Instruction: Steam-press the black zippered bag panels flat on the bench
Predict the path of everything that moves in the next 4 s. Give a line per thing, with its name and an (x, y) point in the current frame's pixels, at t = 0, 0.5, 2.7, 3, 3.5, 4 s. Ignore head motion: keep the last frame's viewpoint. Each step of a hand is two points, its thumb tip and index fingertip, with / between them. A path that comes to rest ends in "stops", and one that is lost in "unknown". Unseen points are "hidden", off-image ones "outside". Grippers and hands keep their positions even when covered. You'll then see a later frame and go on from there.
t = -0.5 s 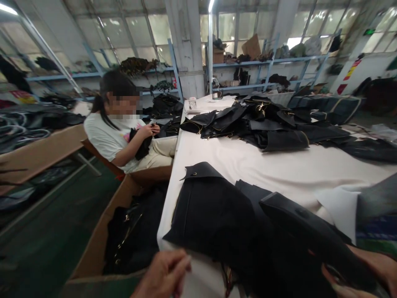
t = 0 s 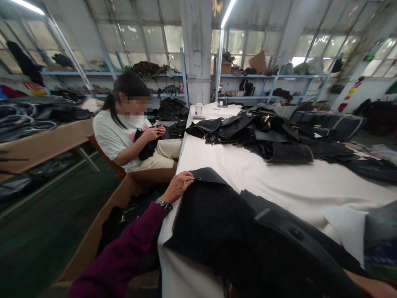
black handheld steamer tool: hidden (225, 228) (336, 289) (327, 269) hidden hidden
black zippered bag panel: (208, 219) (194, 218) (236, 204) (237, 198) (237, 193) (239, 194)
left hand: (195, 182)/(198, 182) (188, 187)/(189, 195) (219, 244)/(221, 245) (227, 220)/(237, 232) (234, 207)/(242, 215) (242, 233)/(247, 245)

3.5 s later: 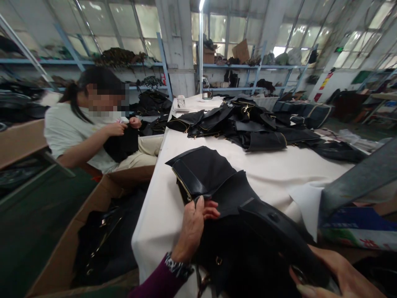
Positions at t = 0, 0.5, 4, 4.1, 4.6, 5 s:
black zippered bag panel: (208, 182) (208, 183) (172, 204) (177, 205) (166, 200) (161, 201)
left hand: (205, 196)/(213, 202) (209, 219)/(215, 230) (188, 173)/(193, 177) (191, 170)/(196, 174) (196, 177)/(193, 180) (200, 180)/(196, 192)

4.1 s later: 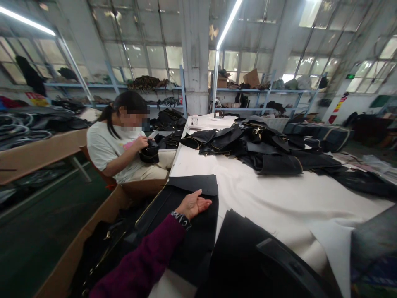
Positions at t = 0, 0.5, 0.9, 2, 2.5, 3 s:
black handheld steamer tool: hidden hidden (251, 235) (261, 212) (254, 241) (242, 294)
black zippered bag panel: (186, 228) (176, 221) (173, 223) (189, 220) (178, 230) (156, 291)
left hand: (202, 191)/(207, 196) (207, 199)/(204, 202) (212, 204)/(207, 216) (216, 193)/(218, 188) (202, 195)/(201, 193) (185, 229)/(184, 233)

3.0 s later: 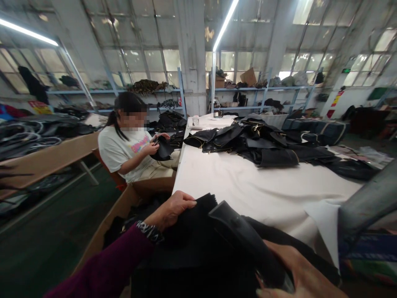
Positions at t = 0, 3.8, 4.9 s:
black zippered bag panel: (183, 248) (170, 228) (175, 219)
left hand: (200, 206)/(199, 210) (184, 251)/(188, 234) (193, 237)/(190, 222)

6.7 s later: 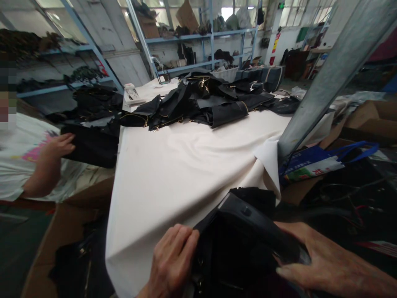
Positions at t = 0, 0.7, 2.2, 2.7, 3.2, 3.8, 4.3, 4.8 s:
black handheld steamer tool: (261, 228) (265, 262) outside hidden hidden (256, 275) outside outside
black zippered bag panel: (233, 248) (232, 282) (223, 229) (220, 225) (220, 224) (216, 240) (219, 236) (220, 240)
left hand: (194, 239)/(201, 235) (186, 290)/(196, 275) (194, 289)/(195, 290) (179, 276)/(181, 282) (171, 292)/(181, 284) (171, 286)/outside (171, 292)/outside (173, 289)/outside
right hand: (280, 269)/(265, 243) outside outside unknown

